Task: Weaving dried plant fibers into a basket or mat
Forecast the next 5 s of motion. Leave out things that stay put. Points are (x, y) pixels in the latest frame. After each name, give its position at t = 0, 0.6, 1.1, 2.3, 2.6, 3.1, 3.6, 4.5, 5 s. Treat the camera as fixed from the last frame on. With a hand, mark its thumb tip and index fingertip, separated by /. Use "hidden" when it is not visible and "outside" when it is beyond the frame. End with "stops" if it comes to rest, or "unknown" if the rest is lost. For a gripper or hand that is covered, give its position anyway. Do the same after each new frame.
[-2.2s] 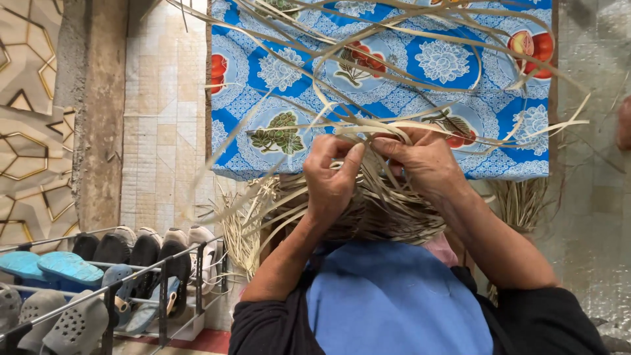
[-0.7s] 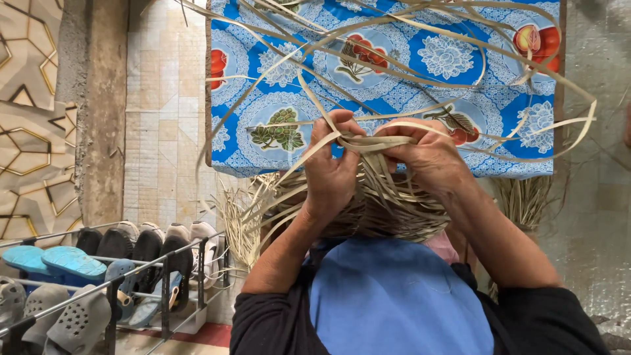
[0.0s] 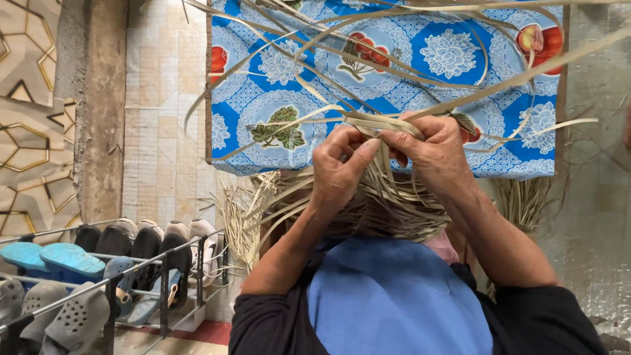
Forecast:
right hand: (383, 131)/(390, 141) (406, 149)/(394, 138) (382, 135)/(392, 140) (378, 157)/(382, 150) (388, 158)/(380, 157) (397, 175)/(397, 166) (398, 111)/(402, 114) (389, 170)/(394, 169) (397, 179)/(388, 175)

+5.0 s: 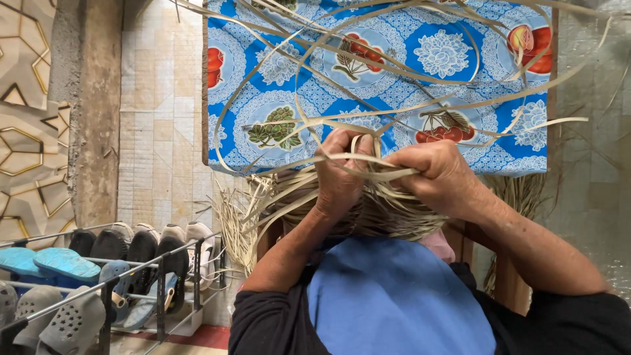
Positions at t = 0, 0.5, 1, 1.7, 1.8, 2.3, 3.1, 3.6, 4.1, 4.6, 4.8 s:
left hand: (366, 134)/(372, 141) (375, 148)/(365, 161) (382, 158)/(375, 166) (377, 132)/(382, 136) (376, 126)/(380, 135) (377, 139)/(370, 138) (373, 131)/(373, 141) (381, 136)/(380, 137) (378, 139)/(379, 145) (374, 138)/(378, 147) (381, 133)/(381, 148)
right hand: (391, 177)/(382, 173) (388, 123)/(378, 134) (378, 136)/(393, 154) (381, 128)/(383, 129) (382, 127)/(385, 128) (380, 139)/(389, 126) (382, 134)/(394, 129) (390, 128)/(395, 126) (397, 143)/(396, 146) (373, 124)/(375, 129) (371, 129)/(374, 131)

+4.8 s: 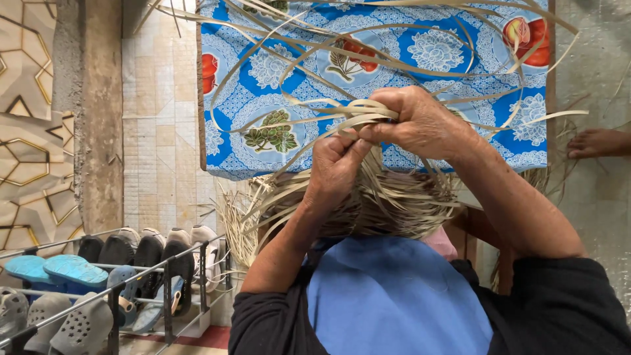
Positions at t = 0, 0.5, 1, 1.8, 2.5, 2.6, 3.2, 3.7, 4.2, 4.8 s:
partly woven bundle of dried plant fiber strips: (373, 181) (371, 184) (373, 187) (380, 186) (362, 183) (358, 182) (353, 184) (354, 180) (357, 182) (351, 183)
left hand: (374, 134)/(374, 150) (355, 132)/(368, 145) (370, 138)/(372, 145) (384, 153)/(382, 155) (342, 120)/(348, 132) (338, 121)/(346, 131) (327, 125)/(338, 129) (358, 219)/(360, 209) (377, 216)/(379, 221) (364, 127)/(361, 132)
right hand: (364, 131)/(368, 133) (370, 163)/(376, 153) (396, 145)/(403, 143) (389, 134)/(380, 145) (386, 166)/(373, 161) (375, 163)/(361, 157) (361, 174)/(356, 173) (366, 166)/(363, 164) (372, 163)/(376, 150) (357, 179)/(371, 135)

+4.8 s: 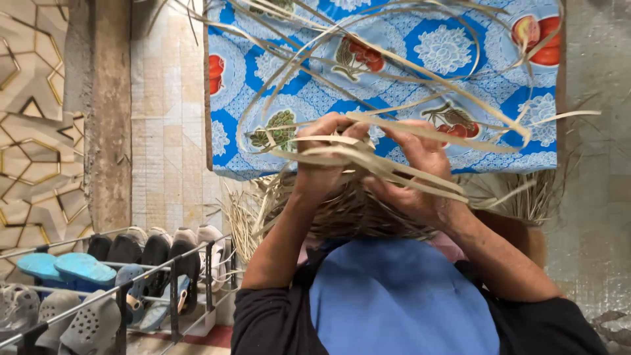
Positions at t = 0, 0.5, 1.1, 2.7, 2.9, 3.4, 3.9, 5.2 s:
partly woven bundle of dried plant fiber strips: (355, 183) (353, 185) (336, 238) (377, 189) (376, 194) (376, 190) (377, 186) (384, 187)
left hand: (368, 128)/(365, 133) (323, 122)/(326, 114) (298, 250)/(318, 240) (380, 126)/(378, 132) (385, 137)/(383, 143) (364, 129)/(367, 128) (311, 71)/(316, 74) (397, 133)/(390, 133)
right hand: (361, 179)/(375, 135) (359, 171)/(359, 157) (349, 190)/(366, 246) unknown

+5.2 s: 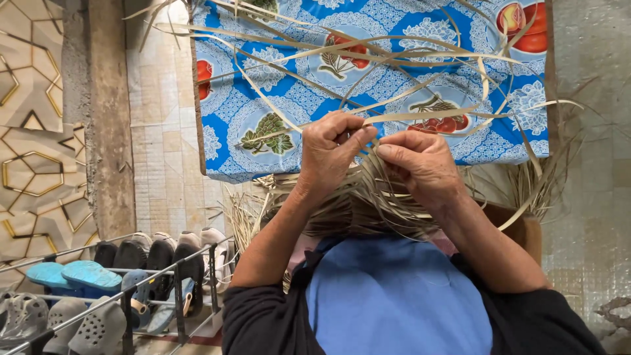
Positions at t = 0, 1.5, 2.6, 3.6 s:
left hand: (376, 130)/(370, 130) (377, 139)/(376, 138) (270, 157)/(240, 138) (131, 105)/(80, 92)
right hand: (380, 150)/(382, 144) (384, 144)/(386, 140) (386, 130)/(386, 129) (373, 135)/(377, 133)

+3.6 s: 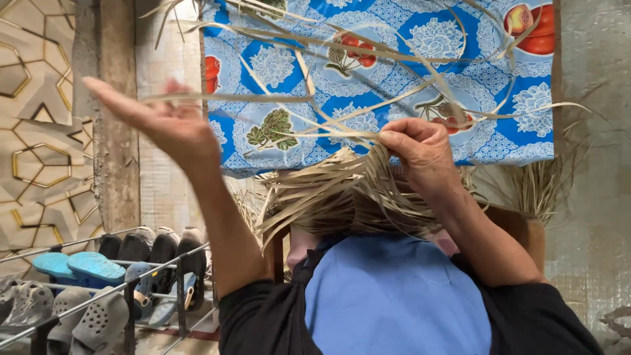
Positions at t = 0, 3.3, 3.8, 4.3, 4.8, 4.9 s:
partly woven bundle of dried plant fiber strips: (365, 177) (374, 182) (360, 178) (357, 177) (336, 173) (326, 167)
left hand: (143, 102)/(95, 88) (218, 42)/(228, 44) (347, 146)/(336, 127) (356, 136)/(342, 131) (274, 85)/(271, 88) (256, 67)/(256, 67)
right hand: (379, 137)/(383, 135) (402, 141)/(405, 138) (353, 117)/(356, 112) (342, 124)/(335, 100) (352, 179)/(326, 163) (348, 182)/(331, 176)

